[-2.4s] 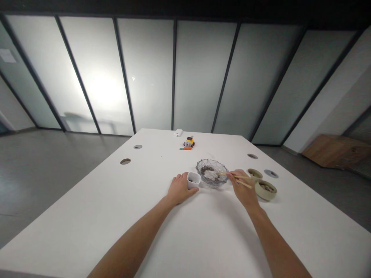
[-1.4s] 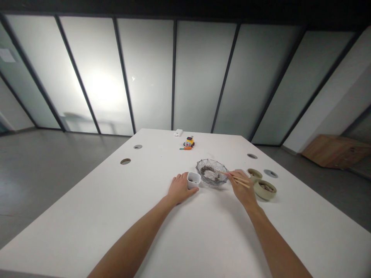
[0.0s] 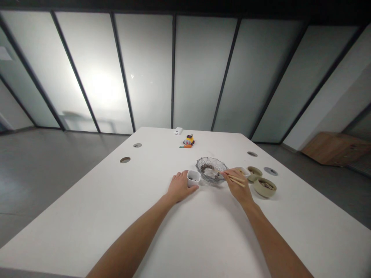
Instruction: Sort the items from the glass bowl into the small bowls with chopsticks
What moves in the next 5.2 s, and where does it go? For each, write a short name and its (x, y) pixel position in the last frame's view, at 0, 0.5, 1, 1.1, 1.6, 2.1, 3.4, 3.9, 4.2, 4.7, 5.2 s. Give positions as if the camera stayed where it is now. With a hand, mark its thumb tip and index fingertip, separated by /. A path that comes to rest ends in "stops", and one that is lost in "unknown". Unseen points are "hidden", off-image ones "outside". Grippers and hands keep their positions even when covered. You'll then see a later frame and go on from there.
right hand: (223, 173)/(222, 175) (231, 167)/(227, 170) (222, 173)/(220, 175) (222, 173)/(221, 175) (221, 172)/(220, 175) (222, 173)/(220, 175) (218, 172)/(216, 174) (221, 171)/(218, 174) (221, 172)/(218, 174) (222, 172)/(220, 174) (219, 173)/(216, 174)

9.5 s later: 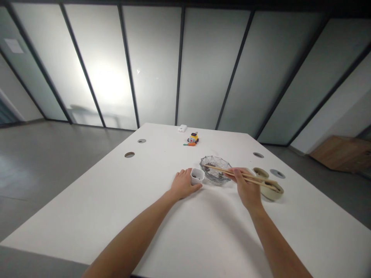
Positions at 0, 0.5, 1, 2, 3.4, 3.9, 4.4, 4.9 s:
right hand: (235, 168)/(229, 170) (232, 173)/(230, 177) stops

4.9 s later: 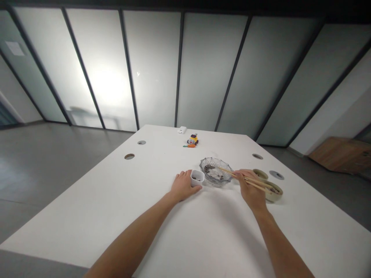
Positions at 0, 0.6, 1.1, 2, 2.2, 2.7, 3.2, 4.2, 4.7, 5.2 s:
pair of wooden chopsticks: (242, 177) (231, 179) (231, 178) (237, 175) (235, 176) (231, 175) (226, 172) (236, 174) (223, 174) (239, 172)
right hand: (237, 173)/(232, 176) (223, 176)/(220, 177) (224, 174)/(220, 176) (233, 170)/(226, 172) (232, 170)/(227, 173) (223, 171)/(221, 172) (221, 169)/(218, 171) (230, 169)/(226, 172) (217, 171)/(214, 173) (233, 166)/(227, 169)

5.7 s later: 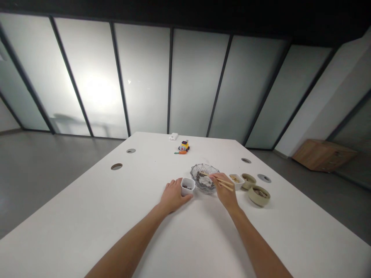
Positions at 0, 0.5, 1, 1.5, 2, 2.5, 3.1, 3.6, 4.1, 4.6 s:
pair of wooden chopsticks: (217, 180) (215, 180) (231, 180) (220, 182) (222, 182) (219, 183) (229, 179) (219, 182) (224, 182) (221, 183)
right hand: (212, 176)/(209, 178) (210, 175)/(208, 178) (225, 173)/(221, 177) (214, 179)/(212, 181) (217, 178)/(214, 180) (214, 180)/(212, 182) (223, 175)/(221, 176) (213, 178)/(212, 180) (218, 177)/(215, 180) (214, 178)/(213, 181)

